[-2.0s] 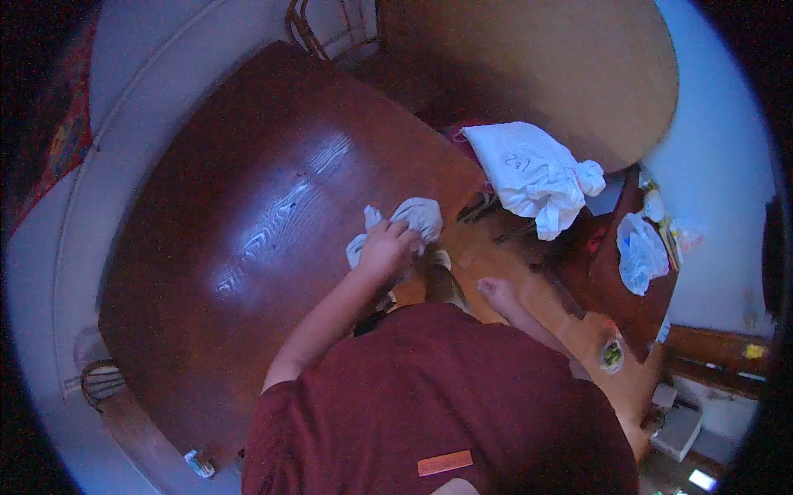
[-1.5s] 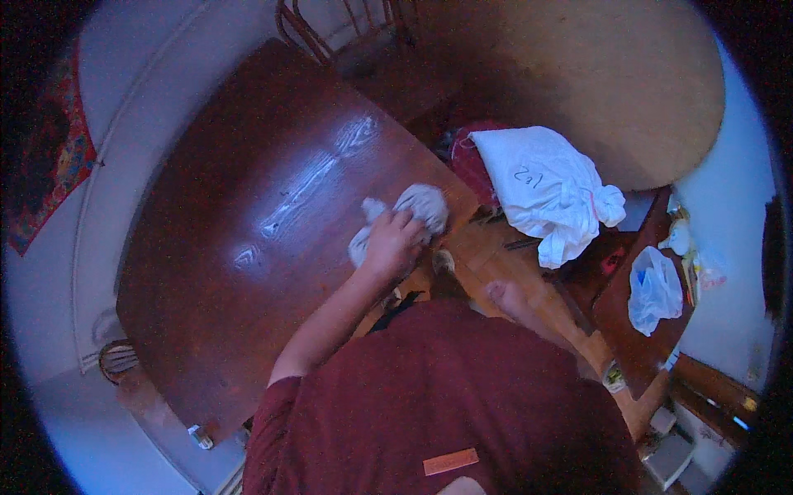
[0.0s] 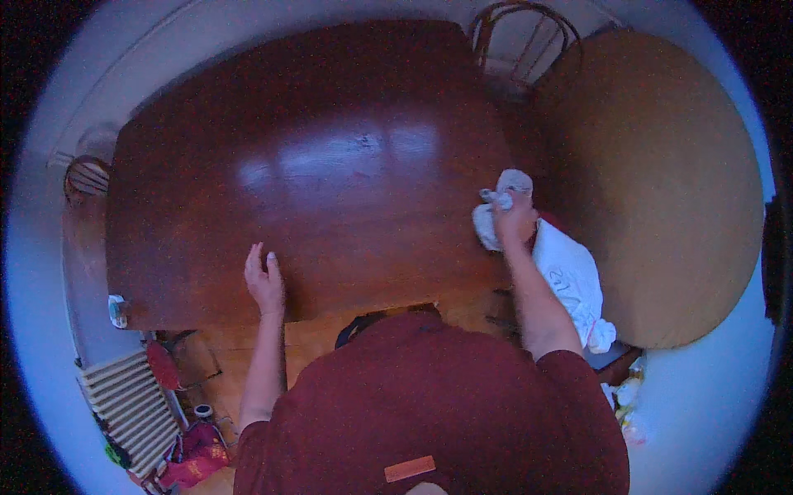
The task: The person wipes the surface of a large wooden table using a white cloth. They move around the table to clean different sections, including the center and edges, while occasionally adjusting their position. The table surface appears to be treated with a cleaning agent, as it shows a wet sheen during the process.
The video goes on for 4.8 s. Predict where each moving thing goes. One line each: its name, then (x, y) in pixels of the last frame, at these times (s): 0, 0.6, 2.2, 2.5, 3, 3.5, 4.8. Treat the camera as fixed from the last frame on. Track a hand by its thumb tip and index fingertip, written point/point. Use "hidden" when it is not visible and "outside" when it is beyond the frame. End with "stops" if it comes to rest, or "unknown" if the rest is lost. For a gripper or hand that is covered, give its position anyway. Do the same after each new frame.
white cleaning cloth: (502, 208) (500, 188) (313, 145) (393, 123) (303, 158) (326, 127) (365, 81)
left hand: (271, 254)/(261, 243) (253, 239)/(233, 234) (248, 252)/(229, 243) (248, 252)/(229, 243) (248, 251)/(228, 241) (247, 251)/(227, 241) (246, 259)/(226, 247)
right hand: (488, 206)/(501, 192) (485, 181)/(496, 168) (309, 158)/(302, 144) (397, 127)/(397, 115) (318, 160)/(312, 154) (329, 140)/(328, 128) (356, 91)/(359, 80)

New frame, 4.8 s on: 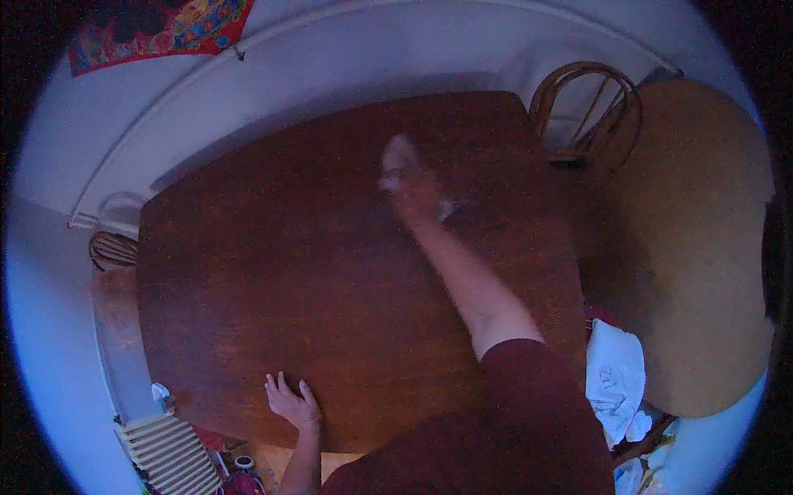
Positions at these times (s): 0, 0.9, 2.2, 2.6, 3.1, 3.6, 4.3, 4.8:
white cleaning cloth: (408, 178) (397, 183) (362, 289) (467, 284) (520, 299) (347, 338) (291, 345) (313, 328)
left hand: (300, 385)/(277, 375) (304, 390)/(281, 382) (314, 384)/(288, 376) (326, 381)/(299, 374) (304, 444)/(287, 436) (340, 475)/(340, 473) (283, 468)/(282, 465) (227, 429)/(224, 423)
right hand: (399, 192)/(401, 178) (397, 187)/(398, 174) (387, 290)/(374, 276) (459, 291)/(460, 269) (512, 301)/(518, 281) (356, 345)/(349, 323) (295, 356)/(283, 338) (310, 340)/(311, 321)

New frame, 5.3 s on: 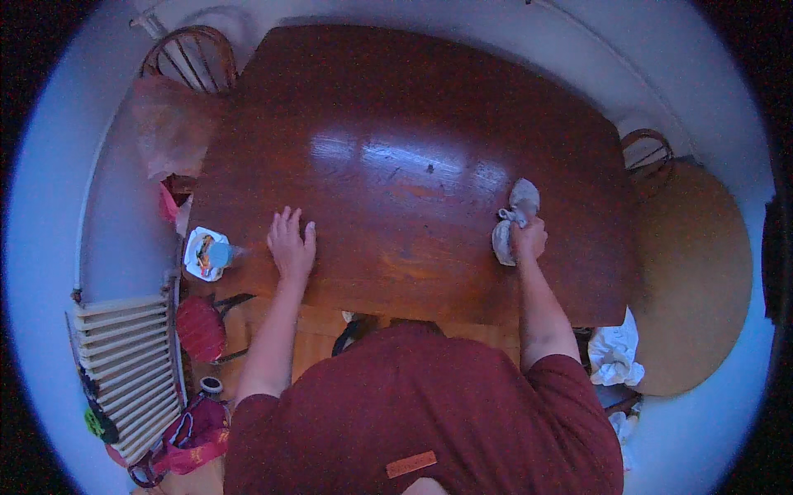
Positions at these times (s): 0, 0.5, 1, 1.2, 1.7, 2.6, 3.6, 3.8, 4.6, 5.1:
white cleaning cloth: (515, 219) (448, 194) (366, 172) (420, 157) (396, 134) (454, 118) (415, 140) (349, 144) (272, 134) (411, 208)
left hand: (310, 226)/(297, 211) (313, 221)/(293, 205) (313, 224)/(294, 206) (311, 227)/(292, 208) (312, 227)/(294, 207) (312, 232)/(293, 213) (323, 230)/(301, 211) (321, 227)/(299, 208) (331, 227)/(308, 209) (334, 224)/(310, 207)
right hand: (509, 222)/(521, 211) (458, 198)/(462, 184) (375, 186)/(371, 172) (428, 165)/(430, 154) (398, 146)/(402, 130) (456, 125)/(460, 114) (411, 159)/(415, 139) (359, 163)/(354, 144) (277, 147)/(268, 133) (425, 228)/(412, 209)

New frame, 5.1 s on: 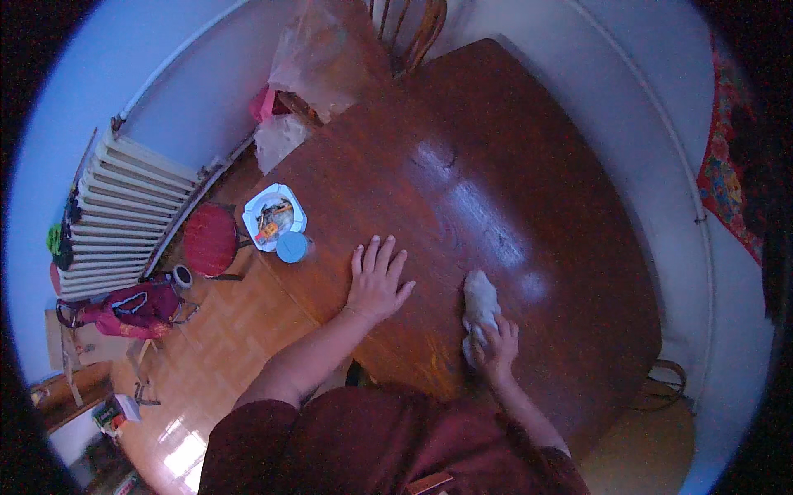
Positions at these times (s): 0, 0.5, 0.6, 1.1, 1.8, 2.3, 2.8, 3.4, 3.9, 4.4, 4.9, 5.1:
white cleaning cloth: (480, 317) (393, 171) (403, 203) (476, 309) (482, 331) (406, 225) (488, 362) (452, 334) (393, 240) (406, 265) (349, 190) (407, 249)
right hand: (477, 339)/(481, 321) (395, 192)/(390, 171) (413, 226)/(408, 206) (472, 330)/(477, 310) (481, 352)/(483, 338) (407, 245)/(402, 223) (483, 378)/(489, 364) (445, 353)/(451, 338) (392, 256)/(393, 236) (408, 279)/(405, 257) (363, 210)/(359, 193) (412, 268)/(410, 248)

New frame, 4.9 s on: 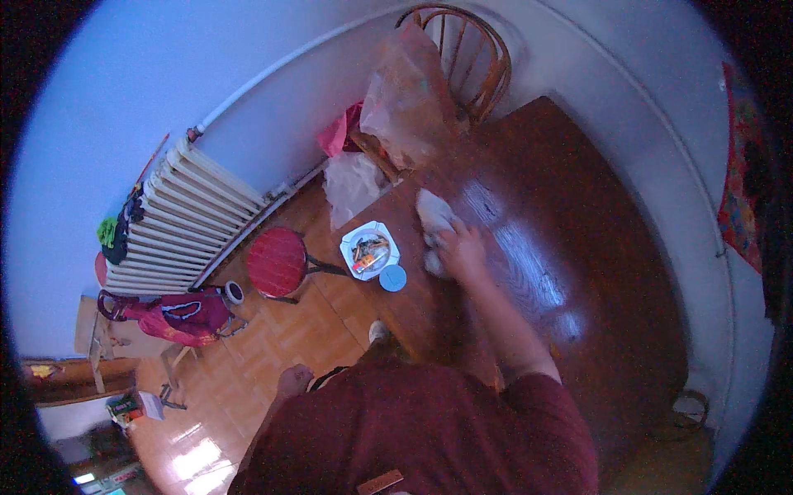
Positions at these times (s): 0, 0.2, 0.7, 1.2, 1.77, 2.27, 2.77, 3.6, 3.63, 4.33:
white cleaning cloth: (436, 230) (484, 286) (459, 234) (447, 214) (478, 230) (480, 255) (479, 265) (492, 295) (486, 284) (491, 270)
left hand: (310, 373)/(310, 376) (316, 381)/(316, 383) (312, 366)/(311, 368) (316, 359)/(312, 360) (296, 350)/(293, 354) (305, 344)/(306, 348) (302, 335)/(303, 340) (309, 334)/(308, 339) stops
right hand: (447, 250)/(445, 234) (486, 303)/(487, 286) (467, 252)/(466, 237) (453, 234)/(451, 215) (476, 241)/(482, 223) (480, 273)/(483, 256) (484, 285)/(485, 271) (491, 311)/(493, 294) (488, 299)/(489, 281) (489, 281)/(494, 265)

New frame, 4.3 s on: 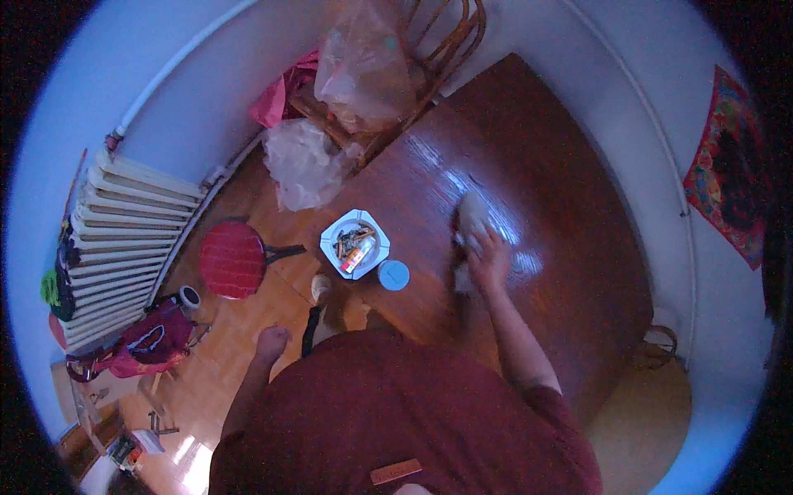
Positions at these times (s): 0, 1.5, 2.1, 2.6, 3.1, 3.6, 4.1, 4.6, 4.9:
white cleaning cloth: (470, 238) (389, 188) (414, 217) (459, 266) (437, 237) (408, 188) (422, 202) (441, 262) (420, 221)
left hand: (286, 335)/(286, 339) (278, 346)/(278, 351) (281, 349)/(282, 353) (288, 342)/(288, 347) (288, 335)/(286, 340) (281, 338)/(277, 342) (291, 340)/(288, 344) (304, 339)/(301, 343) (303, 348)/(303, 351)
right hand: (469, 248)/(472, 232) (403, 202)/(394, 187) (429, 240)/(422, 223) (465, 279)/(465, 263) (449, 260)/(446, 244) (419, 207)/(414, 190) (430, 217)/(426, 199) (450, 276)/(447, 261) (429, 241)/(424, 226)

